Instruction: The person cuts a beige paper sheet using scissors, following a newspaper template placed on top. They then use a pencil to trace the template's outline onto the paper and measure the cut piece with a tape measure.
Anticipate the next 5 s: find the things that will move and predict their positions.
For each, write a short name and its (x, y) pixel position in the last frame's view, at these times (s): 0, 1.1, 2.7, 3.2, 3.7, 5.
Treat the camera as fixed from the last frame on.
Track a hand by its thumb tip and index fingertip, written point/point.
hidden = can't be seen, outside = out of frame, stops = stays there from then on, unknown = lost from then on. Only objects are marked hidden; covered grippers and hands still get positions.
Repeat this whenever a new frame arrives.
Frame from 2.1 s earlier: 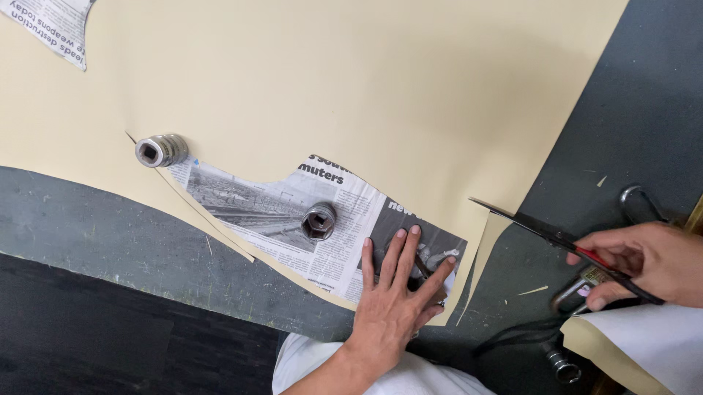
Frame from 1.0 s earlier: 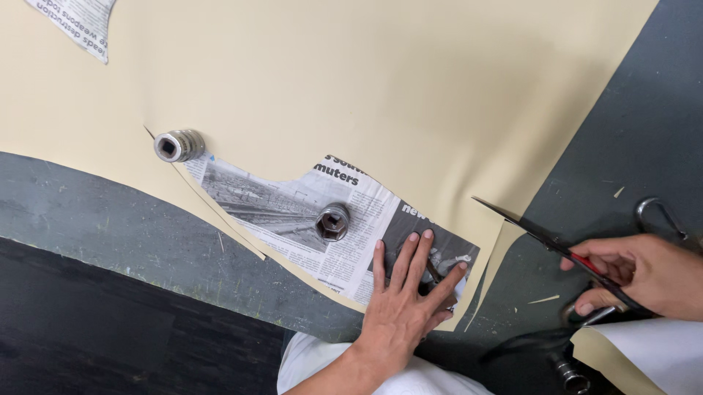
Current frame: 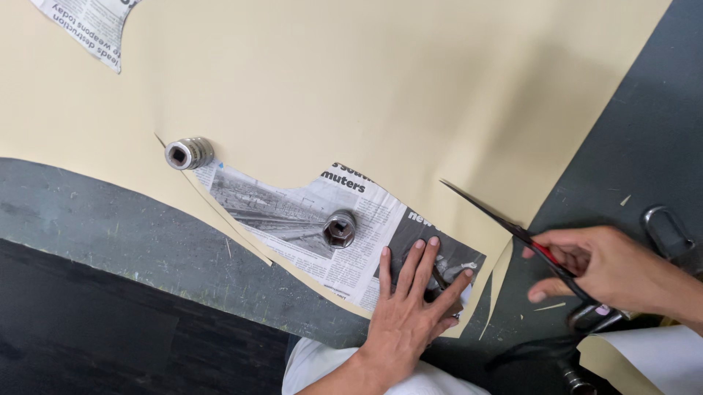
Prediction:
scissors with red and black handles: (521, 234) (480, 200) (460, 49) (441, 45) (421, 40) (383, 74)
left hand: (454, 326)/(471, 273) (452, 327)/(470, 276) (353, 224)/(305, 170) (349, 215)/(319, 160) (355, 211)/(319, 160) (355, 205)/(314, 154)
right hand: (536, 295)/(538, 265) (492, 256)/(490, 226) (537, 63)/(505, 53) unknown

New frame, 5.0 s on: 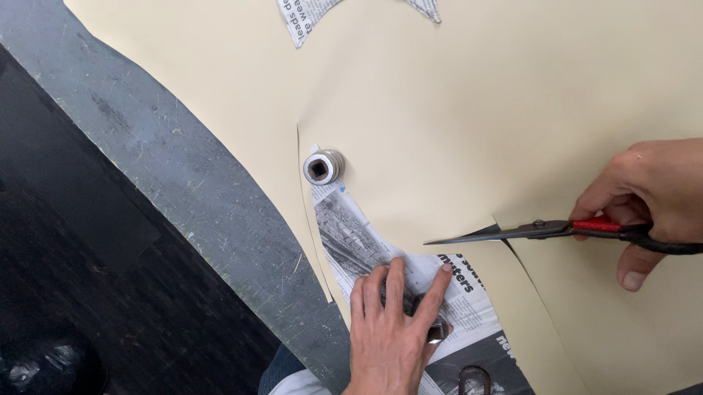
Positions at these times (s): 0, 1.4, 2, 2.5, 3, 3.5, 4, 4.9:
scissors with red and black handles: (543, 229) (501, 282) (482, 282) (467, 278) (454, 275) (442, 270) (424, 245) (397, 200)
ribbed chrome socket: (323, 167) (323, 167) (323, 167) (323, 167) (347, 155) (343, 167) (340, 176) (338, 168)
left hand: (451, 333)/(447, 270) (424, 345)/(427, 272) (357, 248)/(345, 228) (332, 224)/(344, 207) (353, 200)/(350, 118) (358, 192)/(346, 146) (359, 189)/(339, 154) (352, 187)/(332, 151)
right hand: (629, 291)/(603, 251) (508, 351)/(522, 325) (480, 347)/(505, 326) (456, 340)/(477, 315) (439, 338)/(466, 321) (420, 330)/(447, 319) (405, 305)/(430, 295) (385, 262)/(404, 248)

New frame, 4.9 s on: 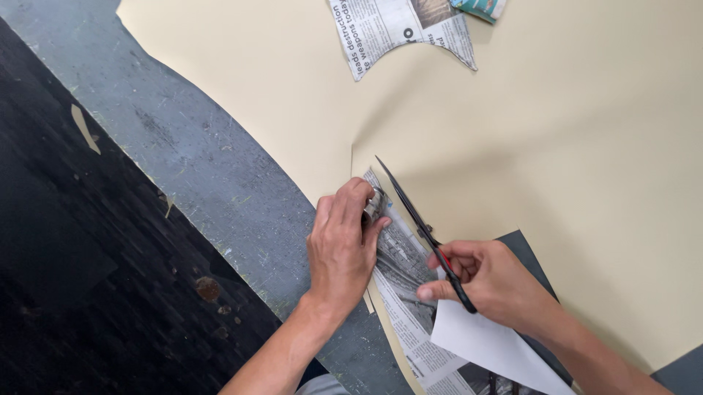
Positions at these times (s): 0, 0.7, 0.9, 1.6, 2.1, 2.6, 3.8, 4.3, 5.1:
scissors with red and black handles: (425, 233) (397, 204) (389, 201) (415, 276) (420, 260) (545, 302) (341, 256) (335, 229) (333, 215)
ribbed chrome socket: (373, 205) (371, 214) (369, 214) (372, 218) (372, 213) (458, 223) (408, 250) stops
left hand: (386, 223)/(372, 191) (383, 223)/(371, 192) (382, 222)/(370, 192) (381, 235)/(366, 194) (372, 237)/(375, 196) (390, 239)/(373, 192) (338, 168)/(353, 138) (341, 164)/(366, 124) (341, 162)/(362, 114)
right hand: (420, 292)/(432, 278) (405, 266)/(415, 250) (396, 259)/(406, 243) (386, 262)/(411, 212) (370, 241)/(391, 196) (454, 250)/(490, 212) (325, 332)/(346, 315) (310, 296)/(336, 287) (311, 284)/(337, 279)

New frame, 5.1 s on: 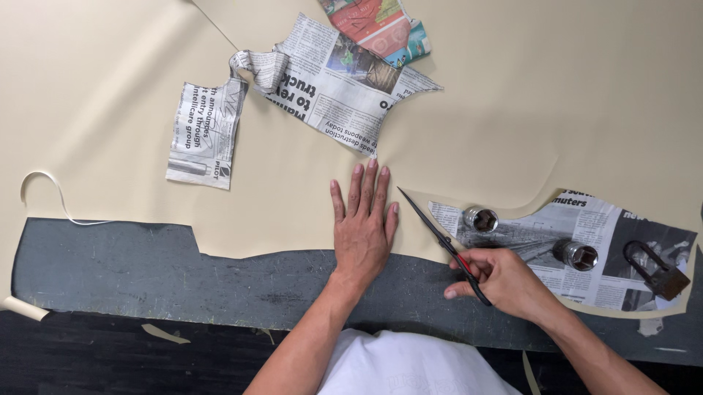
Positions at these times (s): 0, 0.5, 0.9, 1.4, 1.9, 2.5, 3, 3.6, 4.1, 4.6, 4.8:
scissors with red and black handles: (447, 245) (460, 284) (661, 282) outside outside stops
ribbed chrome socket: (480, 219) (480, 219) (480, 219) (517, 197) outside outside stops
chrome hex socket: (576, 255) (576, 255) (576, 255) (576, 255) (576, 255) (567, 253) (560, 252) (646, 204) outside stops
rusty brown padlock: (658, 272) (658, 272) (658, 272) (658, 272) (658, 272) (642, 251) outside (692, 227) stops
newspaper template with railway photo: (584, 250) (584, 250) (584, 250) (584, 250) (584, 250) (584, 250) (584, 250) (584, 250) (584, 250) outside outside
curved beige cut piece: (571, 274) (571, 274) (571, 274) (571, 274) (571, 274) (571, 274) (571, 274) (571, 274) (570, 230) outside outside
left hand: (395, 206)/(384, 168) (386, 196)/(384, 169) (492, 247)/(502, 205) (587, 229)/(603, 191) outside (654, 243)/(651, 202) (632, 265)/(635, 214) outside (690, 246)/outside outside outside
right hand: (447, 294)/(455, 277) (469, 346)/(475, 306) (650, 341)/(689, 303) outside outside outside outside outside outside outside outside

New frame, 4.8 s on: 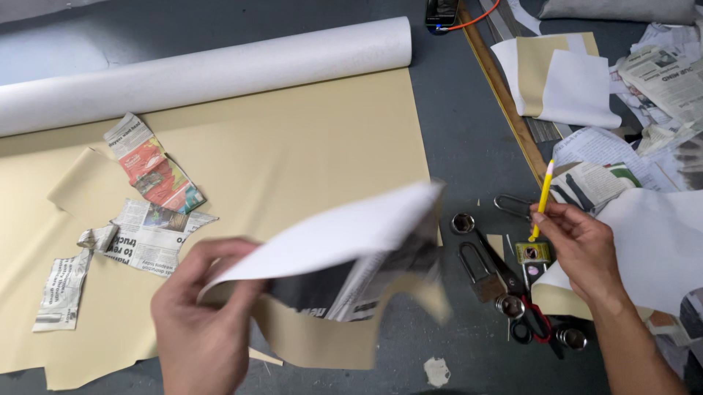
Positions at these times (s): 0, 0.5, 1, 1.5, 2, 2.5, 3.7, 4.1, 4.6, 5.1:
newspaper template with railway photo: (346, 287) (349, 306) (224, 335) (180, 268) (242, 267) (246, 263) stops
curved beige cut piece: (341, 269) (356, 310) (344, 310) stops
yellow pencil: (544, 197) (450, 267) (427, 338) (371, 378) (308, 351) (257, 344) (301, 345) (312, 342) (320, 335) (319, 339)
left hand: (269, 271)/(265, 255) (275, 363)/(274, 361) (94, 361)/(100, 361) (254, 293)/(237, 273) (237, 343)/(218, 310) (249, 369)/(225, 313) (254, 371)/(227, 310) (253, 371)/(227, 309) (252, 367)/(232, 312) (252, 369)/(233, 311)
right hand: (535, 219)/(532, 205) (458, 282)/(445, 259) (421, 326)/(418, 329) (366, 364)/(355, 352) (295, 350)/(288, 337) (241, 347)/(242, 340) (289, 345)/(287, 333) (300, 341)/(299, 329) (305, 333)/(304, 320) (302, 337)/(300, 325)

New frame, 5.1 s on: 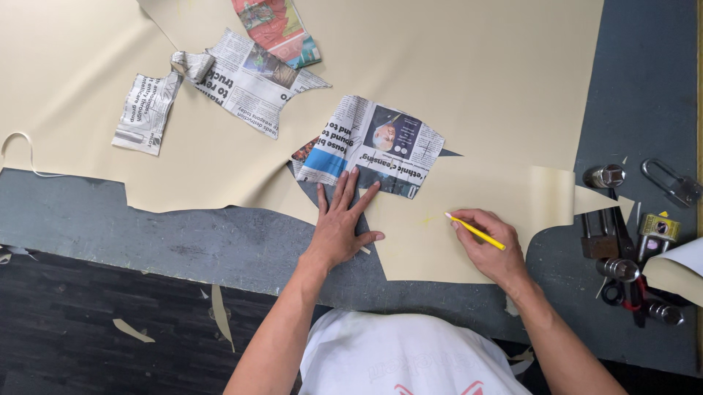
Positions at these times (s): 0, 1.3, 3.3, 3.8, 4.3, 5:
yellow pencil: (476, 232) (485, 226) hidden hidden (601, 130) (355, 103)
right hand: (455, 226)/(452, 215) (466, 224)/(461, 214) outside unknown

